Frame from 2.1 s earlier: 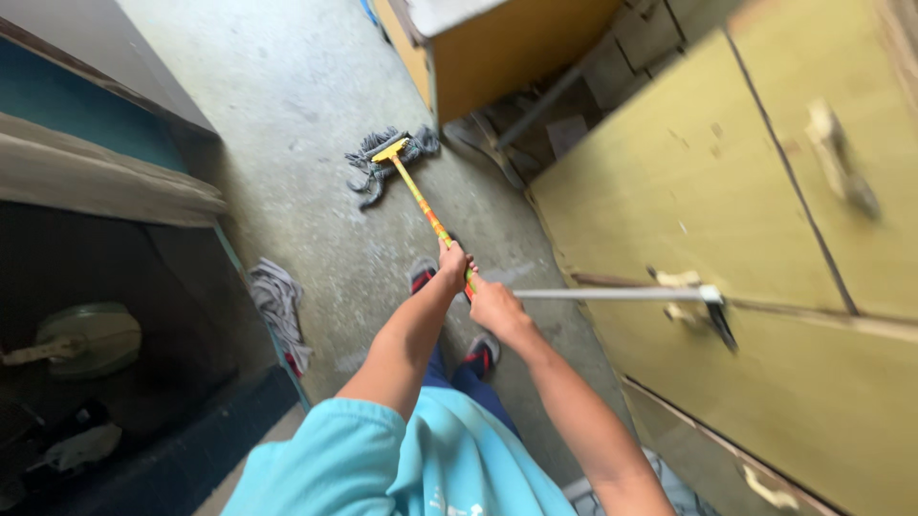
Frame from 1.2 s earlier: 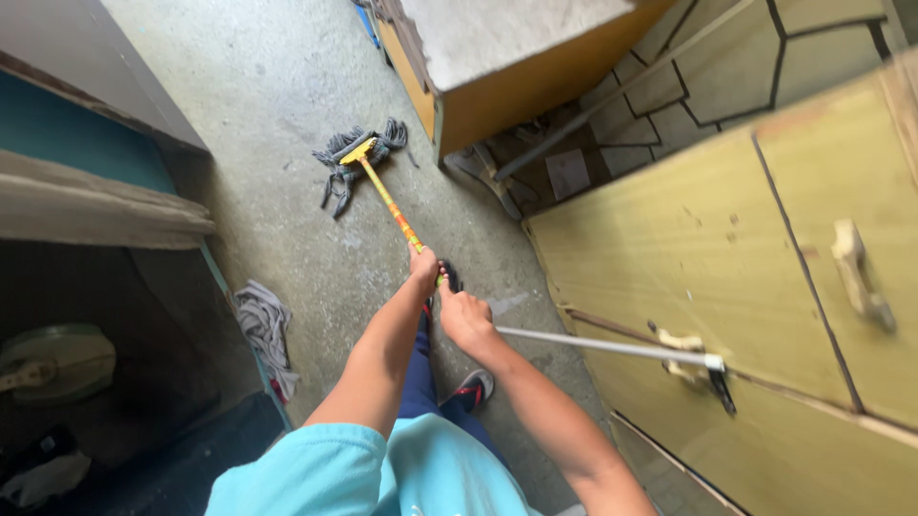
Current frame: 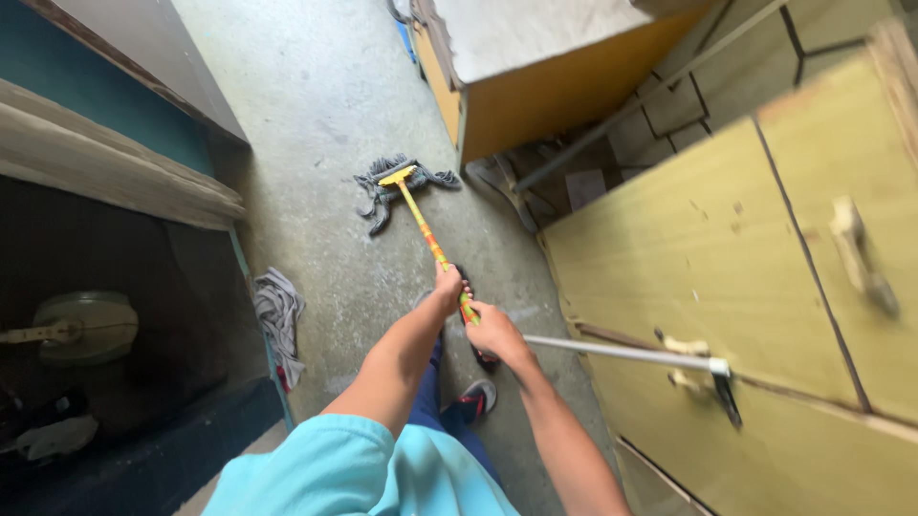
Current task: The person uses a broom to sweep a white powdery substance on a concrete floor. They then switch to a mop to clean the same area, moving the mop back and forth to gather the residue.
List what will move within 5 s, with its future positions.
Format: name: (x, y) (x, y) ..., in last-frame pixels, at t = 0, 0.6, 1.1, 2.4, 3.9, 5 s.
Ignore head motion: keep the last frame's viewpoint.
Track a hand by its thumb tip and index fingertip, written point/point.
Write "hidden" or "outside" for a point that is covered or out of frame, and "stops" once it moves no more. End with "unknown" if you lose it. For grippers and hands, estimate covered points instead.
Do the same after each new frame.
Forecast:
grey string mop with yellow handle: (420, 219) (385, 205) (456, 307) (394, 244) (378, 255) (455, 344)
left hand: (452, 262)/(446, 255) (415, 251)/(404, 247) (494, 334)/(486, 325) (429, 278)/(419, 273) (413, 281)/(414, 277) (497, 362)/(481, 350)
right hand: (470, 323)/(467, 303) (443, 303)/(439, 299) (544, 393)/(540, 397) (470, 320)/(468, 331) (456, 322)/(454, 329) (548, 410)/(546, 416)

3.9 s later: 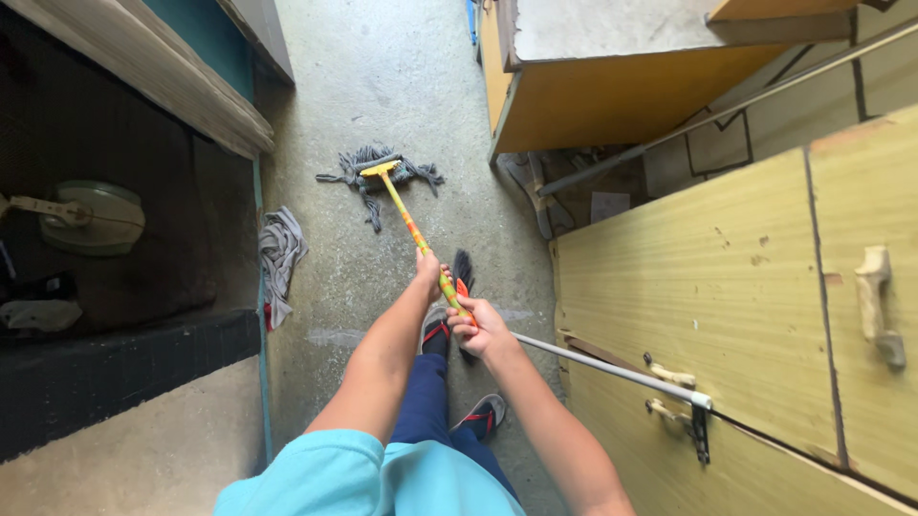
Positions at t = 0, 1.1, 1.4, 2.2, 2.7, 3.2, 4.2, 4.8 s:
grey string mop with yellow handle: (402, 209) (452, 316) (433, 280) (383, 211) (426, 270) (458, 321) (423, 232) (476, 294)
left hand: (427, 246)/(428, 244) (486, 346)/(473, 332) (467, 316)/(451, 309) (413, 250)/(407, 242) (457, 301)/(446, 288) (487, 341)/(480, 328) (455, 277)/(439, 263) (505, 323)/(493, 306)
right hand: (459, 296)/(455, 301) (524, 404)/(520, 410) (501, 373)/(500, 386) (431, 296)/(433, 300) (492, 395)/(493, 393) (520, 426)/(530, 434) (476, 332)/(469, 315) (535, 396)/(538, 398)

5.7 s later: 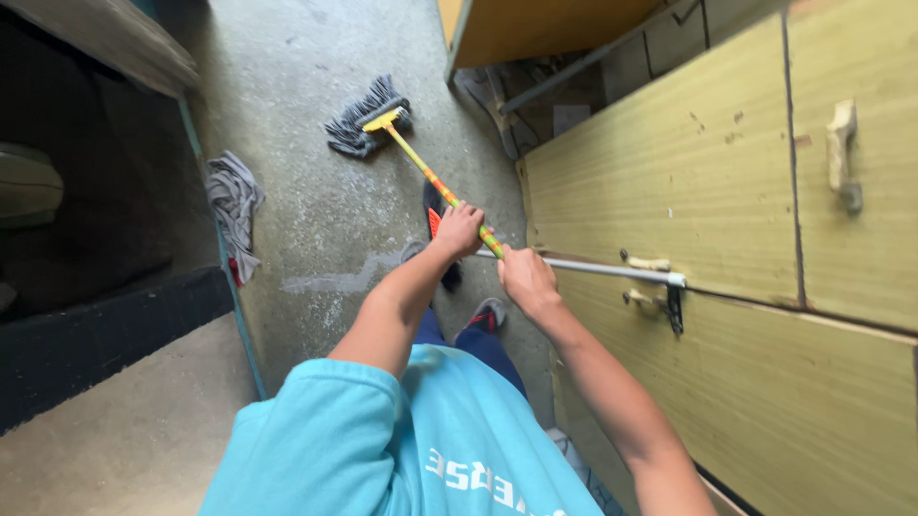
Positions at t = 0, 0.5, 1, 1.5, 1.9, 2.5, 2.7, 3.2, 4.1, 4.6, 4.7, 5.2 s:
grey string mop with yellow handle: (423, 168) (361, 202) (419, 219) (484, 196) (367, 242) (409, 219) (468, 194) (411, 213) (490, 194) (413, 209) (387, 225) (398, 234)
left hand: (492, 231)/(479, 221) (445, 233)/(431, 226) (480, 248)/(471, 243) (525, 250)/(515, 239) (440, 268)/(428, 260) (468, 257)/(466, 243) (502, 253)/(502, 235) (469, 253)/(459, 245) (531, 240)/(524, 230) (477, 247)/(463, 240) (464, 261)/(439, 250) (468, 254)/(454, 246)
right hand: (499, 262)/(507, 258) (463, 263)/(463, 261) (507, 279)/(509, 277) (530, 279)/(532, 278) (459, 298)/(461, 295) (497, 287)/(504, 281) (523, 282)/(525, 276) (490, 284)/(490, 283) (543, 282)/(544, 276) (493, 288)/(493, 285) (478, 291)/(476, 291) (490, 288)/(500, 282)

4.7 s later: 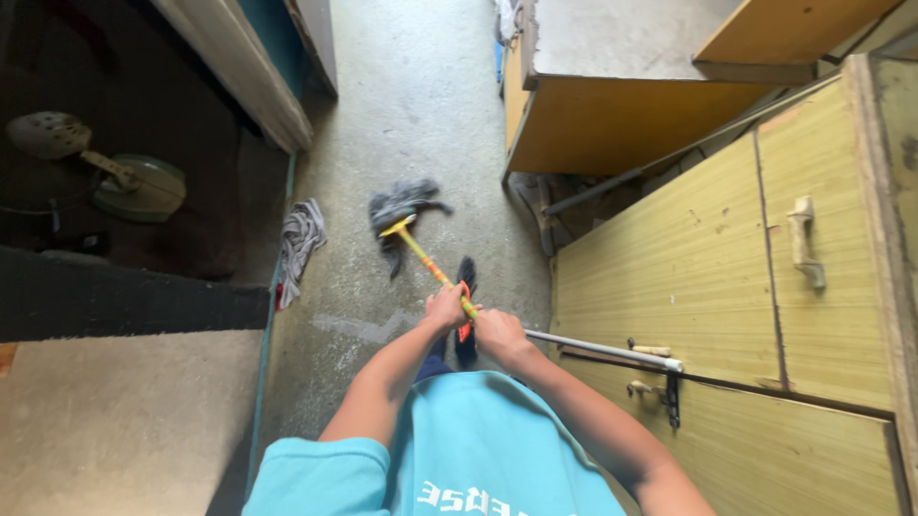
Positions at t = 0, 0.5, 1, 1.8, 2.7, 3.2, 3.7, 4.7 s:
grey string mop with yellow handle: (422, 257) (429, 267) (484, 251) (464, 228) (436, 227) (390, 267) (520, 241) (388, 282)
left hand: (480, 309)/(461, 295) (485, 304)/(475, 295) (522, 310)/(512, 299) (505, 288)/(502, 275) (486, 285)/(473, 283) (459, 294)/(452, 291) (540, 304)/(545, 296) (446, 310)/(444, 297)
right hand: (485, 331)/(484, 331) (496, 331)/(507, 331) (525, 338)/(525, 338) (511, 312)/(518, 308) (487, 311)/(488, 304) (483, 317)/(468, 309) (549, 327)/(552, 319) (477, 322)/(466, 307)

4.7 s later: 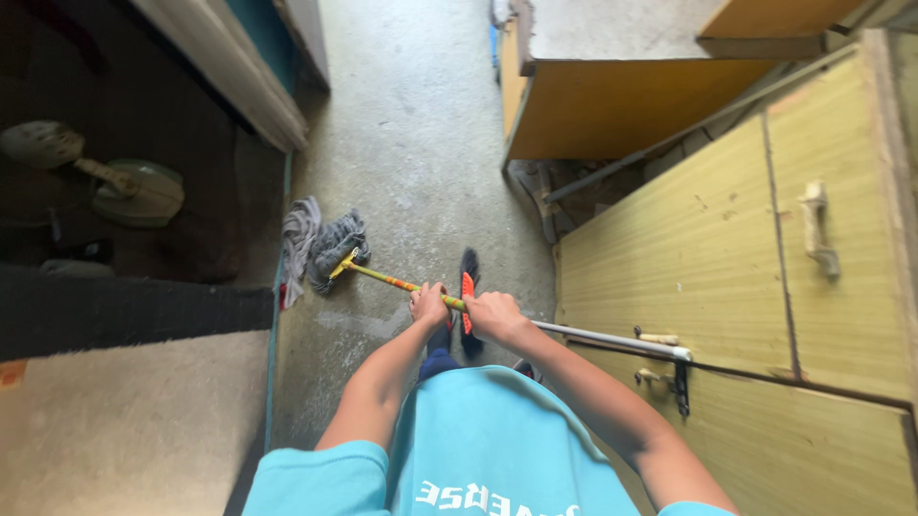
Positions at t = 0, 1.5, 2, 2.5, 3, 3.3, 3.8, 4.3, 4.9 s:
grey string mop with yellow handle: (389, 280) (401, 276) (507, 238) (448, 246) (410, 231) (436, 206) (491, 257) (459, 224) (498, 232)
left hand: (449, 305)/(447, 292) (461, 300)/(454, 289) (533, 304)/(529, 296) (489, 298)/(481, 295) (463, 259)/(457, 250) (492, 259)/(485, 252) (542, 299)/(531, 298) (500, 274)/(490, 267) (538, 298)/(528, 290)
right hand: (480, 319)/(469, 304) (491, 328)/(488, 319) (537, 338)/(544, 330) (498, 335)/(500, 330) (480, 293)/(489, 288) (508, 305)/(516, 297) (557, 336)/(565, 331) (505, 305)/(499, 284) (548, 324)/(546, 314)

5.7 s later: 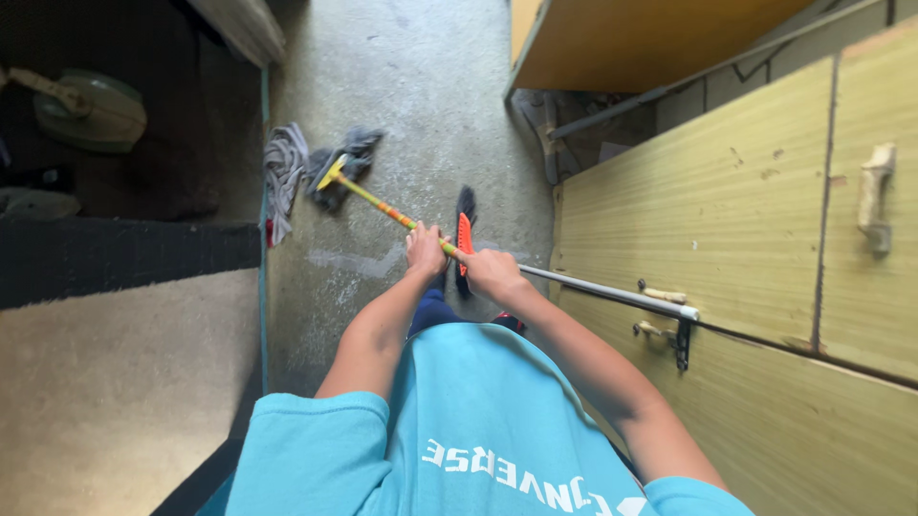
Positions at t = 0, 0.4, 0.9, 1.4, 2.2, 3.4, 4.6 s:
grey string mop with yellow handle: (380, 205) (470, 184) (504, 172) (375, 210) (502, 179) (464, 185) (545, 166)
left hand: (450, 237)/(439, 236) (516, 253)/(517, 235) (526, 252)/(526, 238) (443, 241)/(429, 238) (538, 242)/(531, 232) (521, 225)/(515, 221) (558, 237)/(549, 225)
right hand: (476, 272)/(451, 252) (538, 280)/(537, 264) (541, 285)/(539, 261) (461, 270)/(434, 251) (545, 274)/(544, 263) (529, 270)/(531, 257) (556, 269)/(560, 249)

